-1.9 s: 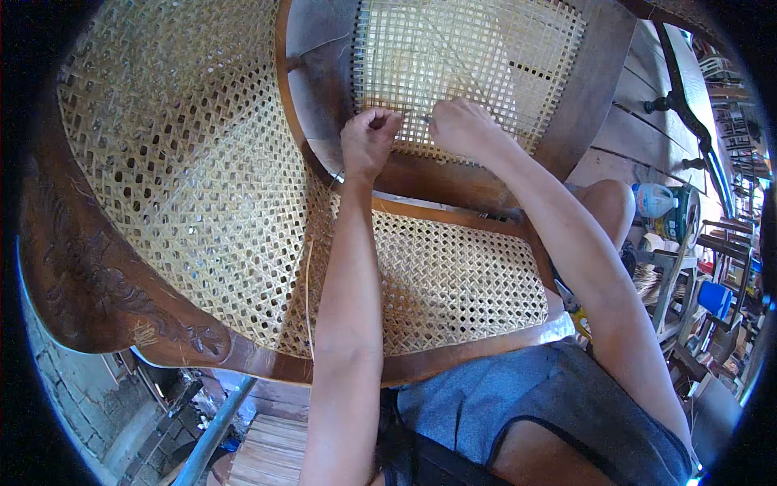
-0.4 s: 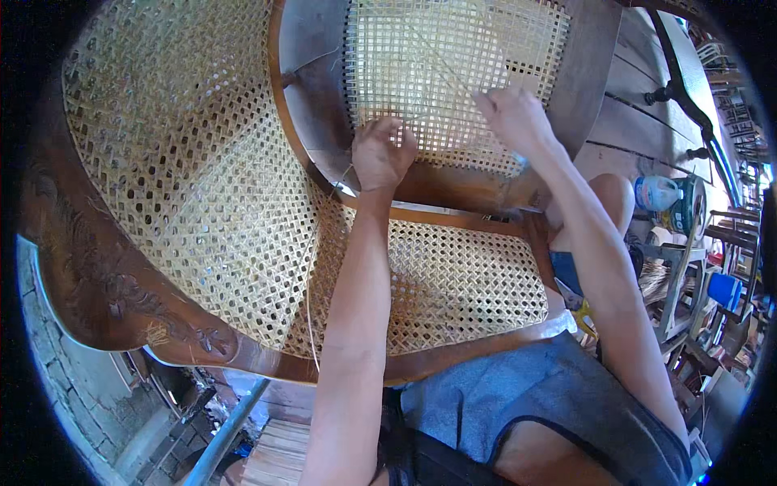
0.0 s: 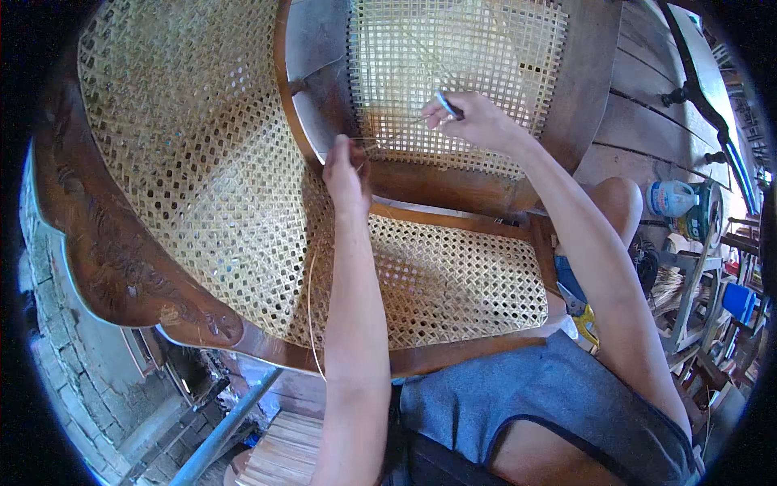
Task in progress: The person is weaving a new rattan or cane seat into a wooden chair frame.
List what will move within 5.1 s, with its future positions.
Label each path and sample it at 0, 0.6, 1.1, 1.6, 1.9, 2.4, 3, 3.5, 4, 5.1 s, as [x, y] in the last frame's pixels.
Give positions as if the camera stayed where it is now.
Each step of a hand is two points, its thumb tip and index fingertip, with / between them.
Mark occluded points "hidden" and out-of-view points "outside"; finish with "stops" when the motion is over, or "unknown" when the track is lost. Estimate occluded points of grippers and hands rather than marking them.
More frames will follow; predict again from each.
long thin cane strand: [391, 130] [375, 150] [401, 130] [437, 106] [447, 102] [546, 58] [554, 87] [399, 127] [412, 115] [396, 143]
small metal weaving tool with light blue handle: [448, 106] [440, 112] hidden hidden hidden [604, 38] [624, 89] [488, 124] [433, 119] hidden
left hand: [346, 141]/[357, 147] [335, 160]/[340, 161] [371, 156]/[371, 159] [395, 144]/[390, 143] [397, 144]/[389, 142] [492, 103]/[494, 105] outside/[592, 469] [371, 93]/[372, 94] [407, 121]/[403, 118] [350, 127]/[355, 125]
right hand: [439, 127]/[429, 115] [440, 124]/[432, 120] [453, 118]/[451, 112] [520, 79]/[518, 74] [551, 59]/[544, 48] [575, 43]/[576, 45] [595, 72]/[584, 65] [488, 120]/[486, 112] [453, 125]/[451, 123] [428, 118]/[451, 118]

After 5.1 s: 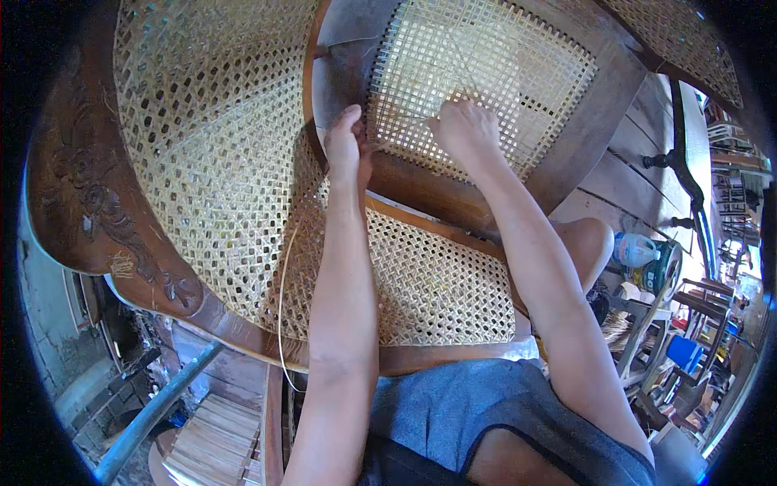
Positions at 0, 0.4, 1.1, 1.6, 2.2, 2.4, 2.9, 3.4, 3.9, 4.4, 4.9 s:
long thin cane strand: [395, 137] [468, 121] [418, 119] [420, 117] [466, 109] [467, 112] [435, 110] [432, 113] [440, 111] [466, 107] [410, 121]
small metal weaving tool with light blue handle: hidden hidden [436, 117] [438, 117] [446, 118] [448, 118] [455, 118] [443, 113] [442, 111] stops
left hand: [353, 109]/[358, 108] [456, 114]/[452, 109] [412, 115]/[411, 118] [422, 120]/[417, 116] [428, 121]/[422, 120] [430, 106]/[426, 103] [430, 113]/[429, 107] [420, 110]/[421, 111] [439, 118]/[434, 115] [414, 118]/[405, 118] [378, 115]/[381, 116]
right hand: [434, 121]/[455, 127] [489, 122]/[509, 124] [455, 126]/[456, 126] [446, 120]/[457, 118] [504, 112]/[514, 126] [496, 111]/[515, 121] [464, 125]/[471, 127] [460, 125]/[458, 127] [462, 119]/[466, 126] [499, 108]/[510, 128] [431, 108]/[434, 105]

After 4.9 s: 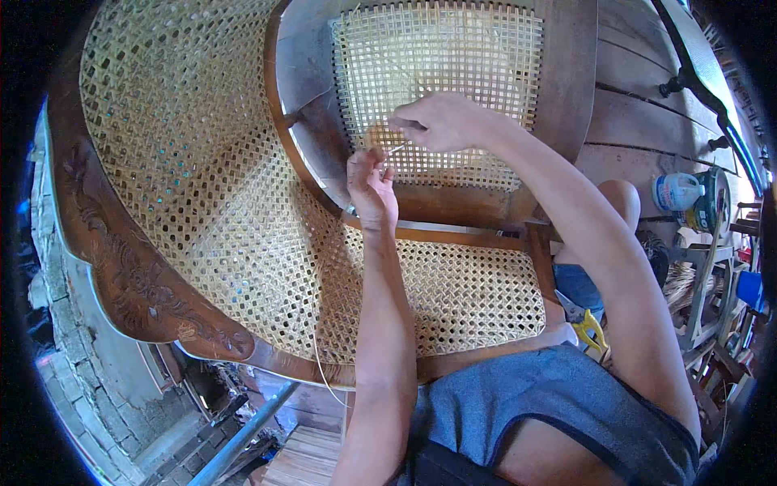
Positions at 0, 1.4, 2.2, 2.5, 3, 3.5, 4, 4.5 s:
long thin cane strand: [391, 149] [448, 109] [415, 127] [417, 122] [412, 130] [420, 125] [423, 124] [463, 109]
small metal weaving tool with light blue handle: [410, 126] hidden hidden [466, 116] [442, 127] [436, 122] [432, 122] hidden
left hand: [362, 155]/[366, 154] [406, 148]/[403, 147] [479, 79]/[484, 73] [403, 129]/[395, 124] [406, 129]/[401, 130] [410, 132]/[404, 130] [409, 129]/[408, 127] [441, 111]/[440, 106]
right hand: [402, 133]/[408, 126] [523, 56]/[526, 41] [512, 48]/[516, 60] [474, 116]/[485, 122] [456, 130]/[465, 129] [446, 125]/[459, 124] [449, 120]/[455, 122] [486, 103]/[505, 108]

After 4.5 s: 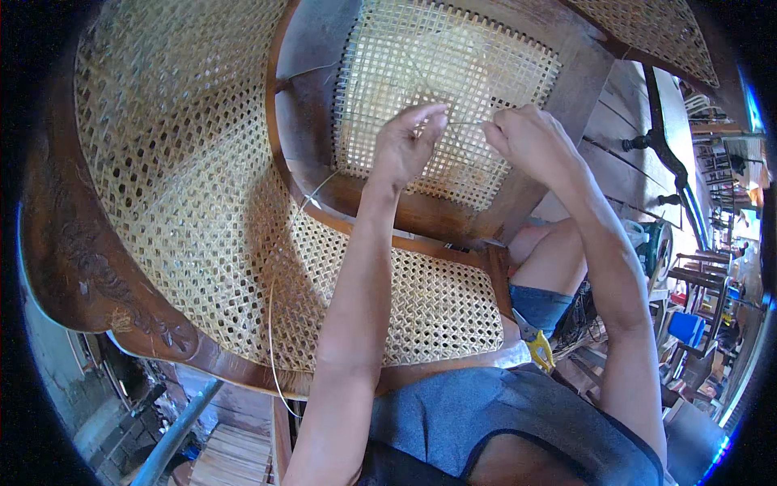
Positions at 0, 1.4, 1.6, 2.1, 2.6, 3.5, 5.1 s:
long thin cane strand: [464, 123] [432, 125] [451, 119] [441, 123] [413, 133] [463, 113] [425, 118]
small metal weaving tool with light blue handle: hidden [480, 168] [525, 173] [504, 132] [442, 103] [550, 115] [443, 118]
left hand: [442, 119]/[439, 114] [424, 128]/[419, 120] [420, 131]/[412, 122] [417, 135]/[406, 137] [409, 144]/[405, 137] [410, 135]/[406, 133] [418, 123]/[411, 118]
right hand: [491, 124]/[505, 132] [445, 126]/[456, 135] [486, 123]/[495, 134] [486, 126]/[470, 127] [435, 116]/[443, 115] [567, 82]/[566, 86] [462, 125]/[460, 124]

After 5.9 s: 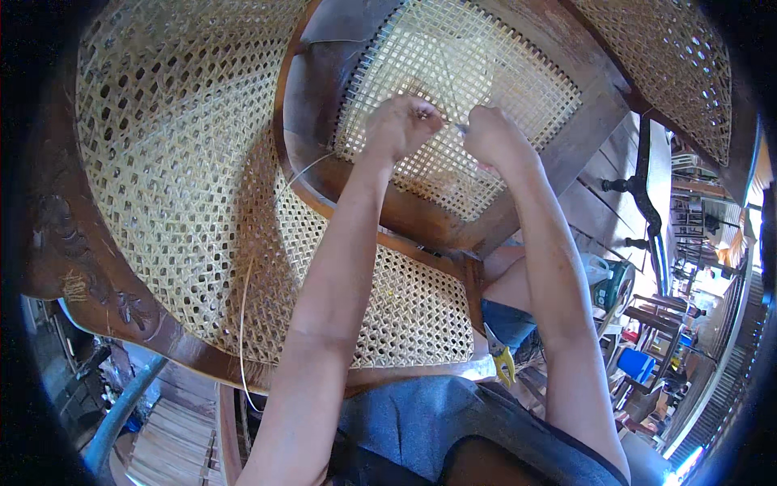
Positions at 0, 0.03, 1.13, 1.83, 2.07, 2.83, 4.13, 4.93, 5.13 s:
long thin cane strand: [442, 119] [445, 119] [450, 121] [461, 122] [473, 122] [436, 129] [455, 117] [459, 117] [467, 119]
small metal weaving tool with light blue handle: [463, 128] [463, 127] [474, 129] hidden hidden [458, 125] [479, 128] stops
left hand: [436, 125]/[432, 119] [439, 126]/[433, 120] [446, 122]/[445, 120] [455, 127]/[452, 120] [454, 129]/[452, 124] [436, 132]/[433, 128] [445, 120]/[442, 115] [454, 117]/[447, 115] [463, 119]/[454, 117]
right hand: [476, 136]/[473, 133] [476, 136]/[473, 133] [487, 145]/[485, 147] [478, 127]/[484, 135] [504, 133]/[511, 150] [470, 131]/[468, 122] [494, 148]/[492, 148] [491, 141]/[492, 137] [487, 132]/[494, 134]

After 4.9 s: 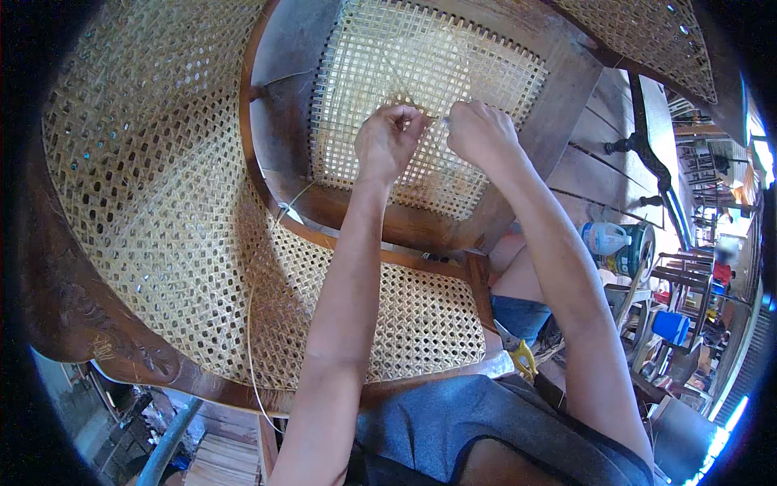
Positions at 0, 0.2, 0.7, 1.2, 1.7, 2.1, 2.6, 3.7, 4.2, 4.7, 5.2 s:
long thin cane strand: [426, 118] [434, 118] [489, 112] [436, 112] [441, 119] [476, 104] [427, 117] [450, 112] [442, 112] [461, 109] [464, 102]
small metal weaving tool with light blue handle: [444, 120] [448, 121] [449, 117] [450, 114] [453, 114] [455, 113] [457, 113] [486, 134] [455, 112] [480, 110] [482, 108]
left hand: [420, 120]/[414, 118] [430, 119]/[421, 119] [476, 119]/[476, 108] [432, 115]/[432, 117] [439, 122]/[431, 115] [438, 124]/[436, 108] [431, 125]/[425, 126] [446, 105]/[436, 101] [435, 110]/[431, 106] [448, 115]/[445, 108] [461, 104]/[462, 103]
right hand: [463, 135]/[464, 130] [456, 127]/[465, 126] [510, 113]/[524, 130] [467, 127]/[466, 128] [464, 120]/[470, 124] [516, 113]/[526, 126] [455, 119]/[451, 114] [482, 137]/[488, 142] [472, 124]/[471, 124] [493, 118]/[503, 129] [499, 121]/[501, 128]

